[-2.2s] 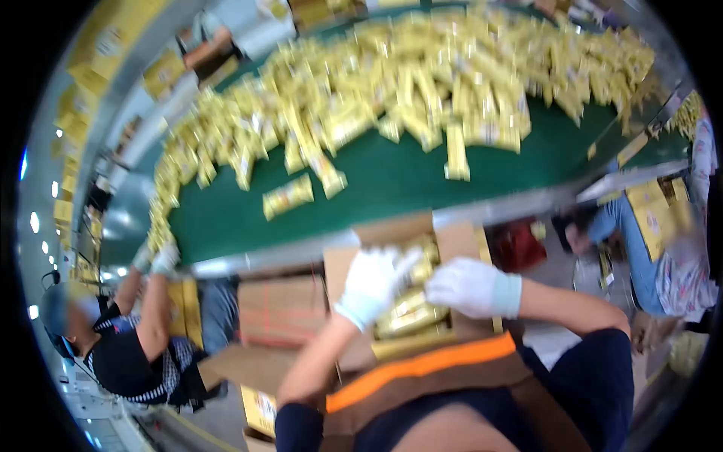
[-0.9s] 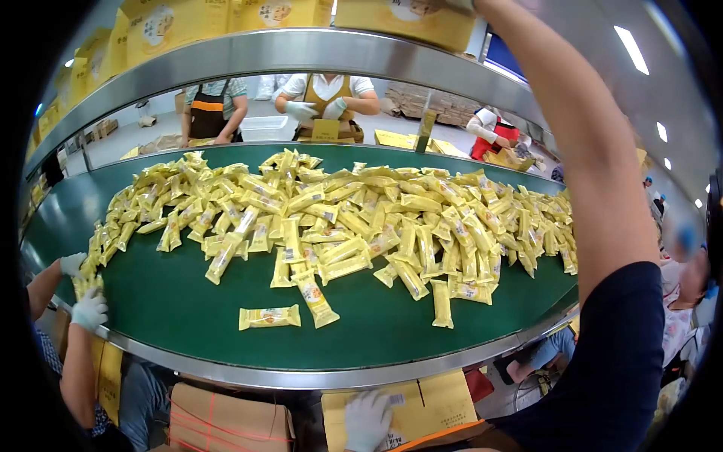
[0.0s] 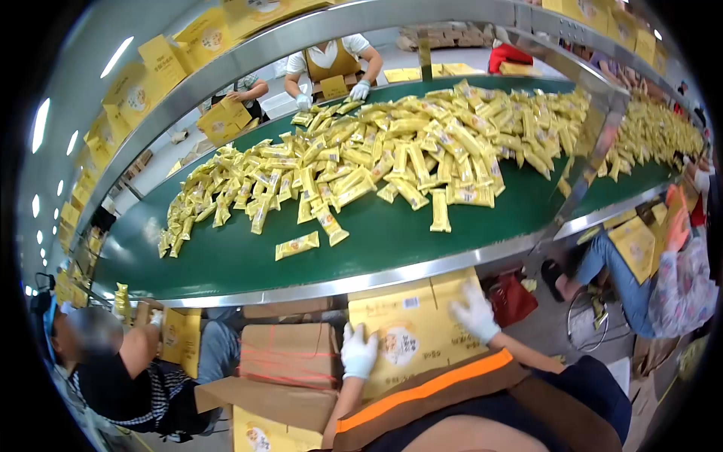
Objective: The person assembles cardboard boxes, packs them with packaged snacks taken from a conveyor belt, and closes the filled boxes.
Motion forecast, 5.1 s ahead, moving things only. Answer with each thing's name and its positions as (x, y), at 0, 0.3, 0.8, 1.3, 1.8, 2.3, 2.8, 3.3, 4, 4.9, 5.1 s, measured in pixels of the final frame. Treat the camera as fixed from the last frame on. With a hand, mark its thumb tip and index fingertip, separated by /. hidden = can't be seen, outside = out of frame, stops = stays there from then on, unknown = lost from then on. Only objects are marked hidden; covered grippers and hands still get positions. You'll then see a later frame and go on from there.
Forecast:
yellow cardboard snack box: (416, 328) (421, 332) (425, 323) (419, 314) (433, 325) (454, 328) (427, 324) (443, 301) (452, 317) (466, 278) (466, 278)
bunch of yellow snack packets: (297, 245) (297, 245) (297, 245) (297, 245) (297, 245) (297, 245) (297, 245) (297, 245) (297, 245) (383, 240) (372, 250)
left hand: (374, 335)/(360, 324) (372, 337)/(359, 327) (344, 349)/(342, 325) (348, 322)/(342, 302) (307, 320)/(366, 270) (430, 290)/(430, 270) (380, 280)/(382, 275) (387, 349)/(381, 336) (411, 330)/(397, 293) (392, 265)/(385, 226) (366, 261)/(368, 242)
right hand: (452, 308)/(463, 286) (472, 306)/(483, 288) (514, 267)/(540, 232) (478, 295)/(489, 288) (455, 330)/(449, 325) (470, 309)/(464, 301) (485, 322)/(466, 320) (478, 331)/(467, 319) (474, 331)/(476, 289) (428, 217)/(412, 199) (466, 211)/(449, 200)

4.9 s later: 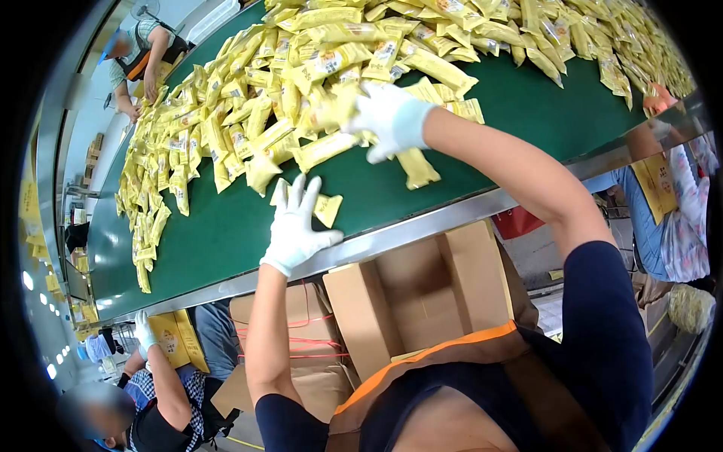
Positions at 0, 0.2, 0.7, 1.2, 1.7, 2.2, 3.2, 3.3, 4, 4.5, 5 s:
bunch of yellow snack packets: (316, 205) (306, 220) (426, 181) (377, 204) (360, 209) (366, 185) (300, 173) (281, 175) (307, 183) (308, 190) (310, 196)
bunch of yellow snack packets: hidden hidden (503, 133) (503, 140) (396, 147) (479, 121) (419, 124) (421, 131) (443, 154) (459, 161) (489, 152)
left hand: (336, 236)/(317, 180) (301, 237)/(298, 209) (405, 194)/(417, 166) (372, 225)/(364, 191) (354, 234)/(344, 194) (378, 221)/(350, 165) (324, 199)/(283, 144) (305, 195)/(267, 151) (325, 204)/(292, 154) (324, 215)/(287, 155) (328, 214)/(275, 166)
right hand: (378, 158)/(351, 130) (442, 139)/(411, 124) (457, 147)/(465, 121) (515, 160)/(522, 140) (418, 175)/(424, 145) (494, 136)/(491, 104) (432, 148)/(412, 107) (434, 158)/(415, 114) (468, 177)/(445, 135) (489, 179)/(469, 138) (515, 188)/(503, 138)

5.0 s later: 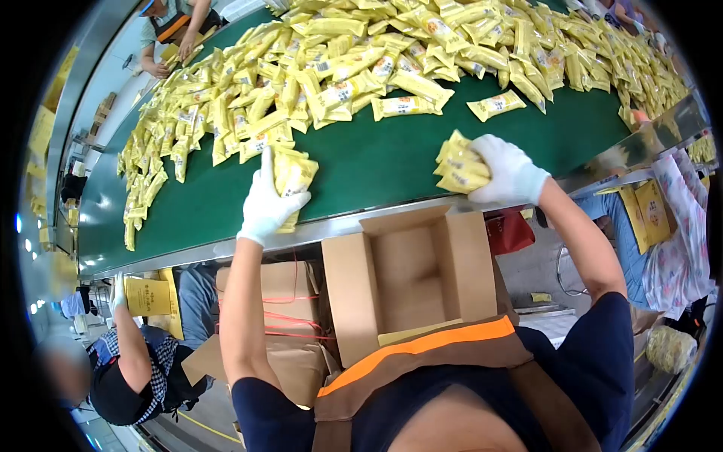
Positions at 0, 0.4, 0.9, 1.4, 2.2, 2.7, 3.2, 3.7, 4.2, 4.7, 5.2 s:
bunch of yellow snack packets: (290, 179) (395, 269) (428, 259) (427, 244) (441, 242) stops
bunch of yellow snack packets: (463, 165) (395, 311) (411, 323) (421, 320) (445, 294) stops
bunch of yellow snack packets: hidden hidden hidden hidden (316, 170) (303, 147) (398, 186) (367, 191) (356, 176) (366, 177) (369, 182)
bunch of yellow snack packets: hidden hidden hidden hidden hidden (476, 137) (413, 132) (408, 154) (469, 112) (464, 158) (405, 146)
left hand: (302, 195)/(265, 147) (391, 308)/(407, 226) (430, 284)/(442, 231) (440, 278)/(457, 261) (341, 181)/(332, 152) (322, 163)/(299, 150) (390, 197)/(399, 169) (367, 204)/(360, 174) (362, 197)/(355, 153) (369, 200)/(360, 159) (372, 209)/(355, 159)
right hand: (472, 193)/(468, 148) (413, 328)/(387, 302) (412, 326)/(405, 312) (433, 339)/(422, 337) (405, 132)/(387, 95) (492, 134)/(476, 121) (436, 135)/(421, 119) (422, 166)/(427, 146) (469, 117)/(468, 109) (474, 181)/(464, 132) (436, 157)/(395, 127)

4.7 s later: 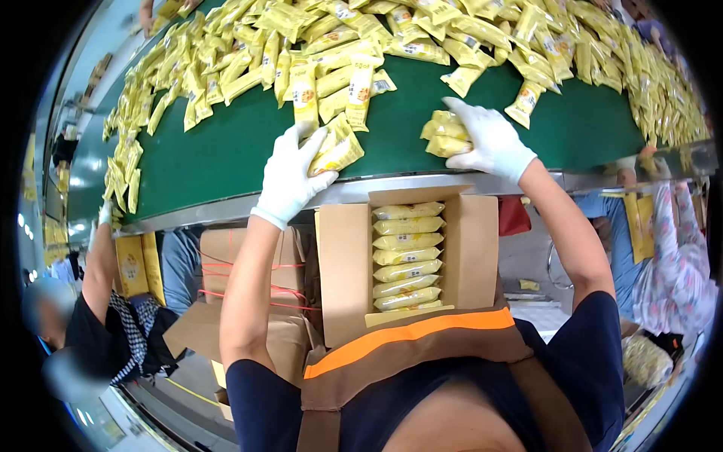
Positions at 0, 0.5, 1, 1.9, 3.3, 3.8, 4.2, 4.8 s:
bunch of yellow snack packets: (334, 147) (337, 153) (316, 88) (303, 146) (452, 248) (434, 227) (440, 223) (440, 223)
bunch of yellow snack packets: (448, 134) (376, 117) (379, 135) (427, 155) (416, 316) (440, 288) stops
bunch of yellow snack packets: hidden hidden hidden hidden hidden hidden (365, 80) (378, 150)
left hand: (331, 173)/(324, 128) (335, 183)/(321, 127) (324, 79)/(297, 68) (312, 173)/(277, 120) (438, 272)/(477, 212) (446, 282)/(461, 235) (373, 96)/(348, 60) (358, 172)/(365, 134)
right hand: (453, 163)/(449, 106) (409, 131)/(364, 94) (403, 155)/(373, 113) (443, 178)/(425, 137) (430, 328)/(405, 308) (479, 306)/(450, 300) (363, 42)/(347, 29) (389, 46)/(376, 34)

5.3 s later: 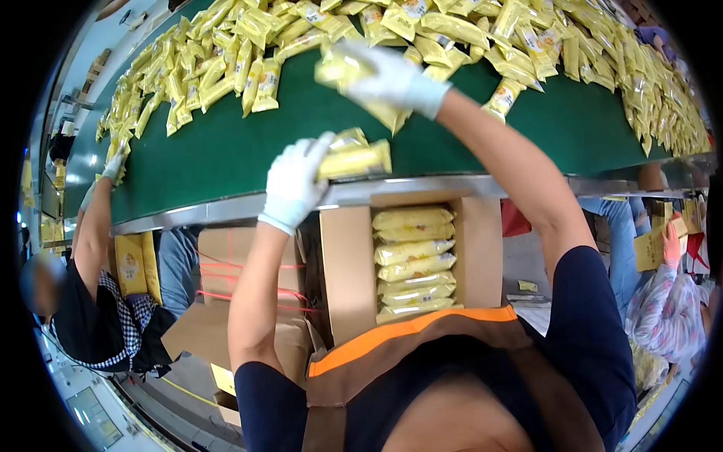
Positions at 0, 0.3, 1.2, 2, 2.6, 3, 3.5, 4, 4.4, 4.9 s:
yellow cardboard snack box: hidden hidden hidden (424, 241) (424, 241) (429, 245) (427, 255) (438, 299) (456, 282) (476, 291)
bunch of yellow snack packets: (352, 157) (267, 162) (424, 239) hidden hidden hidden hidden hidden hidden hidden
bunch of yellow snack packets: (359, 84) (436, 288) (427, 325) hidden hidden hidden hidden hidden hidden hidden
left hand: (319, 178)/(329, 134) (290, 197)/(281, 148) (428, 265)/(429, 215) (357, 220)/(357, 202) (420, 247)/(419, 224) (374, 239)/(352, 214) (358, 244)/(346, 225) (377, 330)/(373, 292) (366, 304)/(354, 252) (475, 391)/(494, 343)
right hand: (351, 95)/(340, 47) (467, 290)/(433, 272) (500, 282)/(486, 276) unknown

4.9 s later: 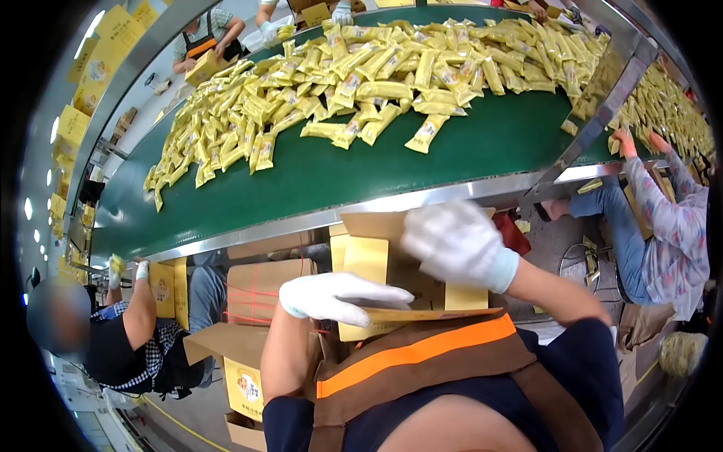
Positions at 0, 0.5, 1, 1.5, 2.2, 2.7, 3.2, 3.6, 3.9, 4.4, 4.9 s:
yellow cardboard snack box: (412, 277) (398, 272) (413, 248) (407, 259) (419, 265) stops
bunch of yellow snack packets: hidden hidden hidden hidden (347, 129) (348, 158) (373, 118) (376, 148) (365, 152) (381, 164) (378, 145)
bunch of yellow snack packets: hidden hidden hidden hidden hidden hidden (453, 125) (452, 144) (452, 131) (458, 136) (451, 122)
left hand: (376, 323)/(405, 297) (379, 250)/(370, 220) (372, 280)/(367, 259) (383, 266)/(373, 230) (360, 144)/(346, 120) (333, 175)/(337, 151) (371, 136)/(359, 106) (369, 163)/(370, 137) (362, 169)/(358, 145) (375, 175)/(366, 153) (376, 159)/(366, 135)
right hand: (429, 256)/(414, 235) (476, 239)/(466, 241) (433, 307)/(427, 285) (436, 281)/(435, 249) (376, 46)/(387, 34) (406, 134)/(393, 117) (453, 128)/(459, 114) (459, 158)/(458, 136) (459, 142)/(462, 125) (466, 151)/(468, 126) (457, 137)/(459, 117)

